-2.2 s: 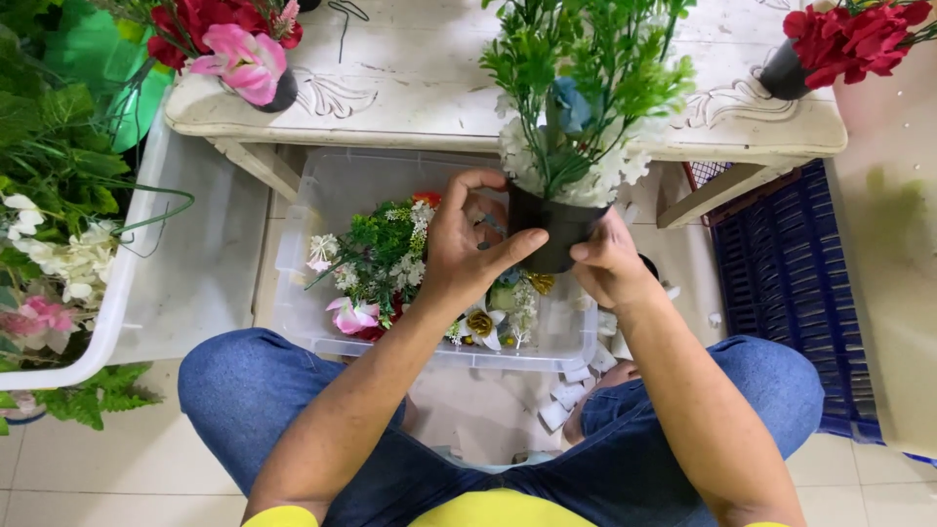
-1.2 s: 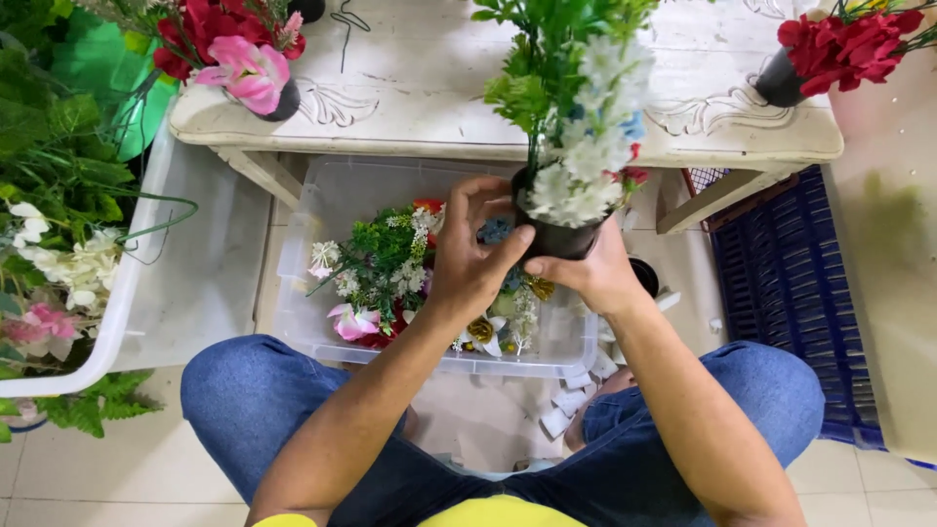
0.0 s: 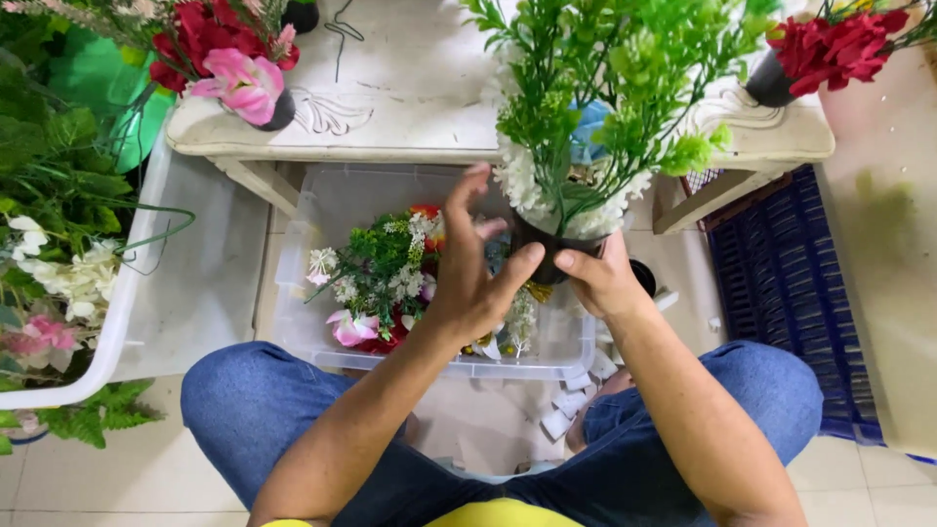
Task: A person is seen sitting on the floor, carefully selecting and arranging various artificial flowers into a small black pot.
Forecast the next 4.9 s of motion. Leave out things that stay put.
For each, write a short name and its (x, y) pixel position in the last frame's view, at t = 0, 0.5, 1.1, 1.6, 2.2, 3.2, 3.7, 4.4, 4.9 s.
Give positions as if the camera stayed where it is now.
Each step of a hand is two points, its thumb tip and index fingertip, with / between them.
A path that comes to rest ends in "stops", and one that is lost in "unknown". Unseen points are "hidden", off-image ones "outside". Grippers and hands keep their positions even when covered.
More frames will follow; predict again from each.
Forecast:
black pot with blue rose flower arrangement: (583, 151) (568, 150) (560, 152) (555, 151) (554, 152) (545, 160) (553, 158) (548, 151) (508, 153)
left hand: (544, 252)/(492, 176) (555, 248)/(535, 193) (549, 243)/(523, 174) (544, 243)/(528, 203) (530, 227)/(526, 186) (503, 220)/(506, 199) (515, 221)/(504, 205) (558, 249)/(491, 166) (536, 253)/(498, 174)
right hand: (552, 257)/(559, 206) (551, 260)/(548, 202) (544, 258)/(538, 207) (545, 261)/(539, 206) (545, 267)/(541, 211) (537, 269)/(531, 216) (534, 265)/(538, 210) (528, 260)/(550, 193) (502, 275)/(554, 191)

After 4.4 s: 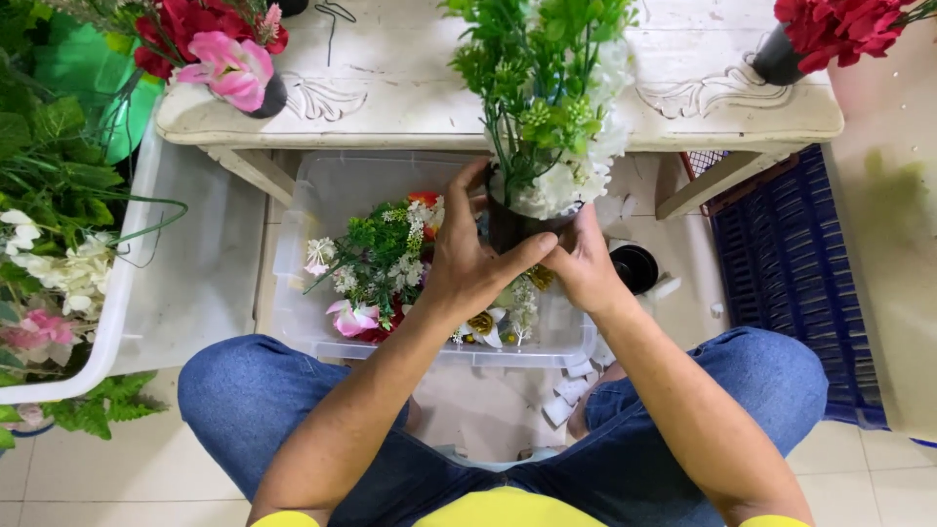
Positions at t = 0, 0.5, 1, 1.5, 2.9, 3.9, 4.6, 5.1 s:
black pot with blue rose flower arrangement: (545, 139) (503, 142) (528, 144) (538, 145) stops
left hand: (555, 239)/(487, 156) (532, 243)/(493, 163) (508, 232)/(506, 170) (504, 207)/(464, 129) (555, 234)/(517, 177) (511, 206)/(493, 214) (535, 232)/(513, 214) (543, 235)/(526, 201)
right hand: (526, 251)/(549, 183) (499, 267)/(551, 180) (495, 264)/(538, 172) (496, 263)/(529, 186) (513, 254)/(535, 181) (511, 253)/(535, 179) (519, 243)/(536, 178) (513, 245)/(534, 178)

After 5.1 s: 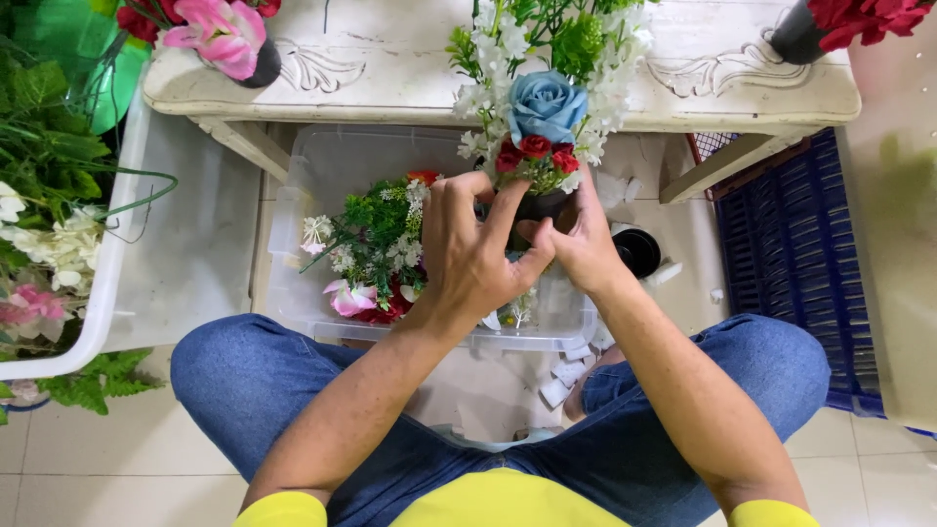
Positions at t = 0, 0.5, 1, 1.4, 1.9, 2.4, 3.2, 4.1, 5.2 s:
black pot with blue rose flower arrangement: (545, 123) (548, 121) (546, 120) (526, 125) (523, 110) (543, 99) (558, 120) stops
left hand: (549, 218)/(532, 181) (552, 223)/(522, 181) (541, 206)/(487, 143) (531, 208)/(483, 135) (527, 201)/(479, 136) (523, 200)/(490, 195) (549, 228)/(522, 151) (530, 206)/(496, 153) (518, 191)/(497, 166)
right hand: (516, 227)/(539, 158) (523, 225)/(547, 153) (513, 222)/(560, 141) (511, 228)/(563, 144) (554, 196)/(564, 137) (550, 197)/(579, 117) (567, 225)/(563, 156) (570, 199)/(569, 150) (524, 227)/(577, 148)

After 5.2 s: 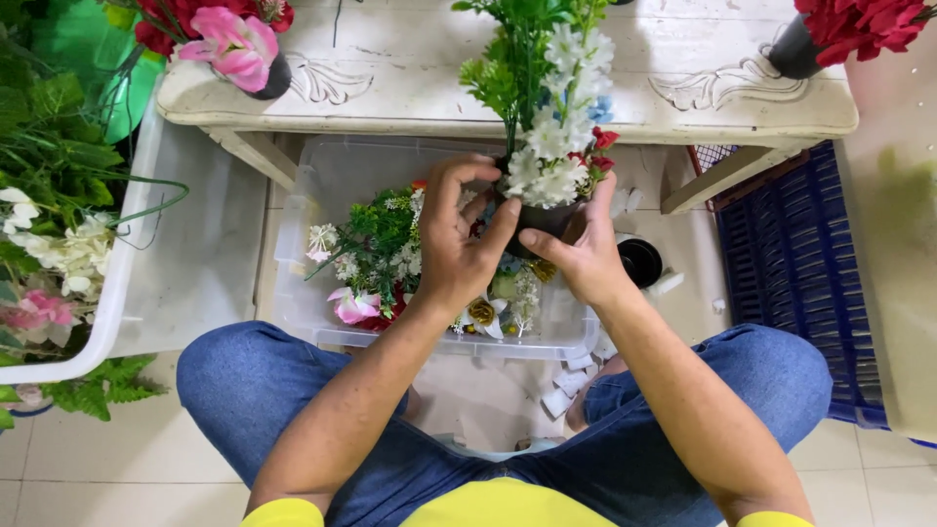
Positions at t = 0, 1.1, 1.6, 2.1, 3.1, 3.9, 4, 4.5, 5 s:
black pot with blue rose flower arrangement: (553, 129) (566, 109) (557, 102) (556, 98) stops
left hand: (519, 198)/(498, 173) (517, 225)/(479, 136) (526, 202)/(478, 142) (522, 197)/(476, 145) (505, 193)/(484, 163) (525, 193)/(507, 187) stops
right hand: (525, 233)/(577, 155) (509, 251)/(541, 180) (513, 241)/(537, 171) (523, 231)/(546, 160) (520, 218)/(550, 143) (523, 216)/(554, 142) (524, 216)/(557, 140) (526, 218)/(553, 145) (522, 217)/(547, 147)

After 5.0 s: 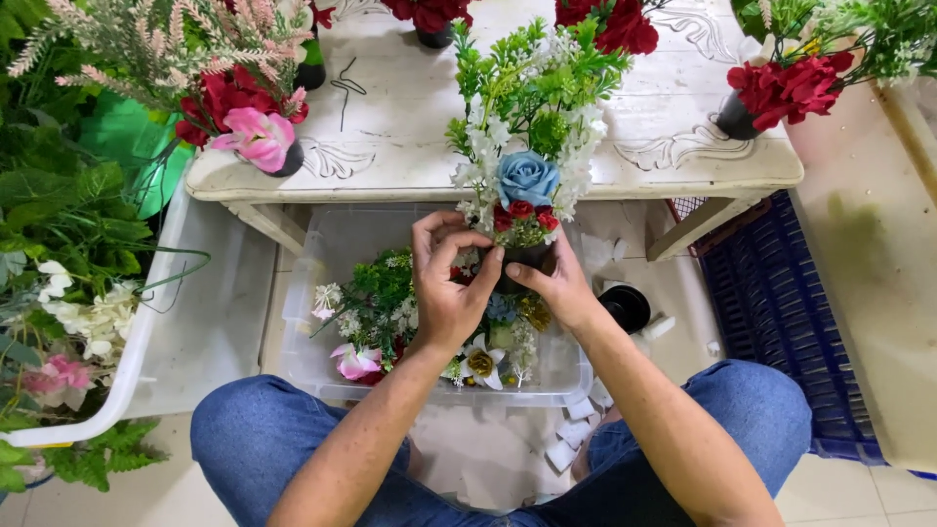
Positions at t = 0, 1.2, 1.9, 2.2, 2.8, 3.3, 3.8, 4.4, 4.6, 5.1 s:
left hand: (501, 246)/(489, 245) (518, 263)/(519, 261) (549, 289)/(541, 237) (553, 291)/(543, 244) (543, 283)/(540, 242) (537, 285)/(538, 242) (538, 285)/(538, 244) (541, 289)/(540, 257) (536, 284)/(537, 244) (514, 264)/(493, 258)
right hand: (505, 267)/(524, 205) (511, 265)/(534, 214) (499, 263)/(560, 199) (493, 260)/(539, 227) (496, 267)/(532, 213) (494, 270)/(530, 216) (495, 265)/(535, 223) (493, 266)/(532, 212) (495, 262)/(535, 211) (505, 258)/(529, 206)

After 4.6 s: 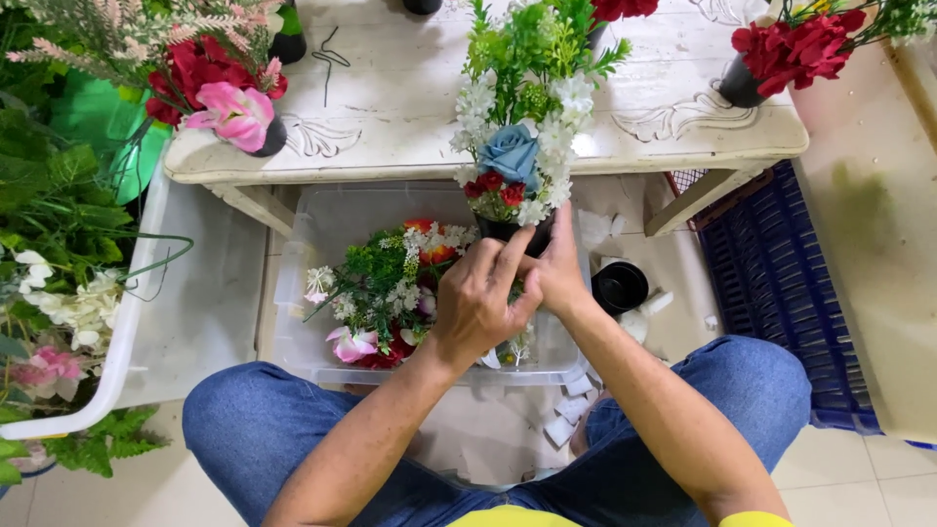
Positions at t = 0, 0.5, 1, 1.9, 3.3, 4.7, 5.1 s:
black pot with blue rose flower arrangement: (518, 139) (533, 139) (531, 152) (525, 161) (522, 159) (531, 151) (532, 156)
left hand: (534, 267)/(534, 225) (510, 247)/(489, 241) (479, 222)/(475, 217) (469, 219)/(472, 230) (465, 210)/(470, 214) (480, 226)/(469, 212) (499, 234)/(488, 238)
right hand: (492, 245)/(533, 192) (502, 241)/(526, 186) (519, 253)/(526, 193) (522, 258)/(514, 203) (519, 257)/(511, 209) (512, 254)/(527, 190) (515, 256)/(529, 198)

